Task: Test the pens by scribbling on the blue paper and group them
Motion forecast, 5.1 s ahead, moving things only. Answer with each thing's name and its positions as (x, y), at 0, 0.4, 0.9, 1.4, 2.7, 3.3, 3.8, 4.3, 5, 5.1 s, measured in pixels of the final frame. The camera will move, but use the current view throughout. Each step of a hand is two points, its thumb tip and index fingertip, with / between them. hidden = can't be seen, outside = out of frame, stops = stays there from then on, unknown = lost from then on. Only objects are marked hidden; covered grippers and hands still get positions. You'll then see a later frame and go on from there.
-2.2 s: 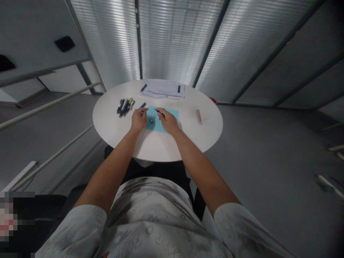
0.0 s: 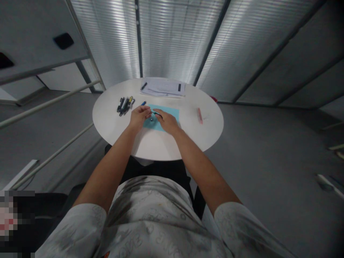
small pen tip cone: (152, 120) (152, 120) (152, 120) (151, 118) (152, 111) (152, 113) (153, 115) hidden hidden hidden
left hand: (152, 110)/(148, 109) (153, 111)/(150, 112) (155, 113)/(152, 111) (154, 119)/(152, 120) (151, 112)/(151, 112) (152, 113)/(152, 114) stops
right hand: (156, 115)/(152, 110) (156, 116)/(153, 114) (156, 116)/(153, 115) (162, 111)/(161, 111) (158, 114)/(152, 111) (157, 116)/(152, 113) (157, 118)/(154, 113) (156, 117)/(154, 117) stops

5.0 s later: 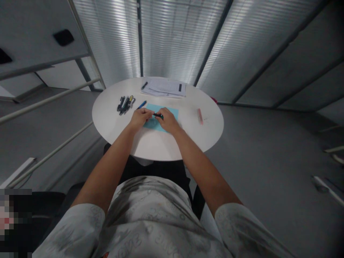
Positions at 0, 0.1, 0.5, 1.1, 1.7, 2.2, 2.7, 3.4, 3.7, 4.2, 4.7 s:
green and black pen: (160, 116) (160, 116) (160, 116) (158, 115) (157, 115) (157, 115) (156, 115) (156, 114) (156, 115) (155, 112) (164, 106)
left hand: (155, 112)/(150, 116) (154, 113)/(151, 115) (155, 115)/(153, 114) (153, 112)/(151, 112) (152, 110)/(149, 111) (151, 110)/(149, 111) (151, 109)/(149, 111) (150, 107)/(146, 110) (149, 107)/(146, 110) (147, 106)/(144, 109) (154, 111)/(150, 111)
right hand: (156, 117)/(156, 117) (155, 116)/(154, 117) (155, 117)/(154, 118) (155, 116)/(155, 113) (156, 115)/(157, 117) (156, 114)/(156, 117) (154, 115)/(157, 117) (155, 114)/(157, 117) (156, 114)/(158, 116) (157, 112)/(159, 116) (176, 97)/(166, 103)

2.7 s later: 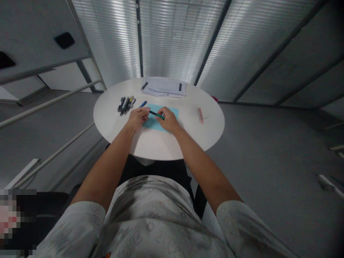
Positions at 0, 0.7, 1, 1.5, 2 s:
green and black pen: (156, 115) (156, 114) (156, 114) (155, 112) (164, 106)
right hand: (154, 115)/(157, 116) (155, 114)/(157, 117) (156, 113)/(159, 116) (157, 112)/(159, 116) (175, 96)/(166, 103)

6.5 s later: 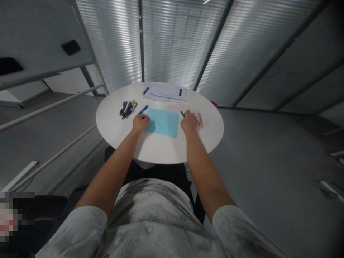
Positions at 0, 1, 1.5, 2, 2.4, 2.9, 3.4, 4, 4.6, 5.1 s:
green and black pen: (185, 118) (192, 118) (193, 119) stops
left hand: (146, 120)/(149, 120) (148, 120)/(150, 120) (146, 120)/(150, 120) (146, 119)/(149, 119) (135, 110)/(135, 109) (127, 117)/(124, 115) (127, 117)/(125, 114) (129, 117)/(127, 116) (131, 116)/(130, 114) (131, 113)/(132, 113)
right hand: (188, 119)/(186, 115) (193, 118)/(191, 117) (195, 119)/(193, 117) (167, 122)/(163, 121) stops

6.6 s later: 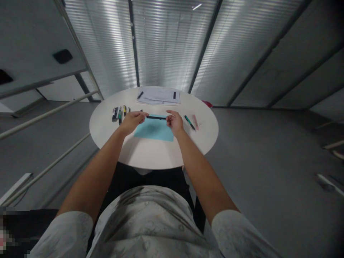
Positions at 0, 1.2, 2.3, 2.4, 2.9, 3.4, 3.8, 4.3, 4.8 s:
black pen: (156, 118) (151, 120) stops
left hand: (146, 115)/(146, 117) (142, 122)/(139, 121) (142, 121)/(139, 122) stops
right hand: (171, 112)/(167, 112) (161, 116)/(162, 118) (159, 116)/(162, 118) (160, 115)/(162, 118) (156, 117)/(160, 119) (157, 117)/(159, 118) (157, 118)/(158, 120) (156, 117)/(158, 118) (159, 116)/(161, 118)

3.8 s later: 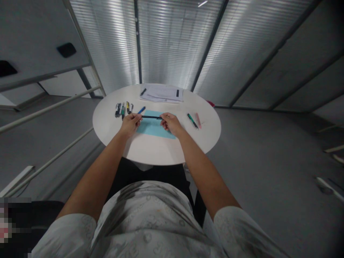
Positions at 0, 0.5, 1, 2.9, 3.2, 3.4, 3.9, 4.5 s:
black pen: (152, 117) (153, 116) (154, 116) (172, 114) (172, 116) (169, 117) (172, 116) (172, 112)
left hand: (144, 115)/(140, 118) (144, 116)/(140, 119) (144, 115)/(140, 118) (147, 122)/(148, 124) stops
right hand: (159, 115)/(161, 116) (159, 114)/(161, 115) (162, 113)/(164, 115) (180, 112)/(181, 113) (181, 111)/(181, 111) (175, 113)/(175, 111) stops

